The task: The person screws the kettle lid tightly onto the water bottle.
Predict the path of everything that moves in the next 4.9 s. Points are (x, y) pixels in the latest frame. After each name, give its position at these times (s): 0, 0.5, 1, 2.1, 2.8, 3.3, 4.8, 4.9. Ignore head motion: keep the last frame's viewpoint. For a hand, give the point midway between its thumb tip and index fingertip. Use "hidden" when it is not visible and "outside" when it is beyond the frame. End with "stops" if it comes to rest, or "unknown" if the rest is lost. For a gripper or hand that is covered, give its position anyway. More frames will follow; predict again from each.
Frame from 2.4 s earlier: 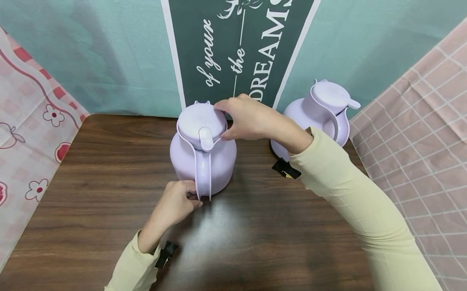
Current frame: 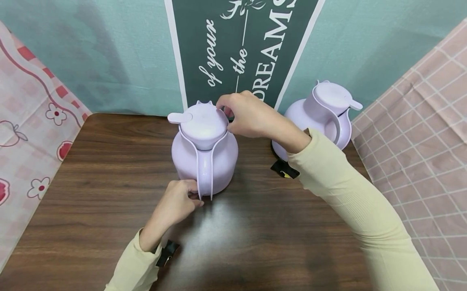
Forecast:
right hand: (229, 115) (229, 114) (228, 116) (228, 108) (230, 113) (233, 112) (245, 123) (245, 124)

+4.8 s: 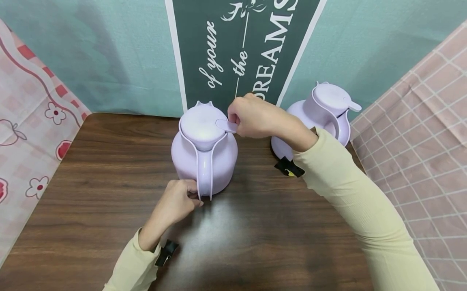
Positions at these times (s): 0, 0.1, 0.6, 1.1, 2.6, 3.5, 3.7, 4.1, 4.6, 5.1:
left hand: (203, 205) (203, 205) (200, 202) (203, 205) (195, 201) stops
right hand: (245, 125) (245, 127) (238, 130) (236, 133) (222, 134) (219, 134) (221, 135) (220, 140) (233, 156) (233, 176)

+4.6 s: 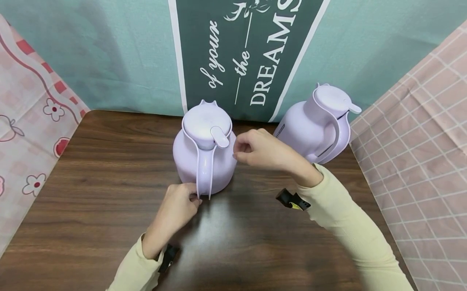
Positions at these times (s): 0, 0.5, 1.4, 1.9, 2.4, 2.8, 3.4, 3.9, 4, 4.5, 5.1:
lavender thermos jug: (206, 158) (206, 159) (206, 158) (206, 158) (207, 157) (214, 154) (227, 148) (238, 142) (240, 141) (248, 134) (254, 130)
lavender lid with thumb lever: (207, 122) (207, 122) (207, 122) (207, 122) (209, 122) (216, 118) (233, 113) (245, 108) (248, 106) (258, 99) (266, 95)
left hand: (202, 202) (201, 201) (201, 202) (200, 203) (204, 203) (210, 198) (224, 190) (234, 182) (237, 180) (246, 171) (255, 165)
right hand: (241, 157) (238, 177) (233, 182) (233, 183) (235, 181) (239, 178) (248, 172) (257, 166) (259, 165) (267, 161) (274, 158)

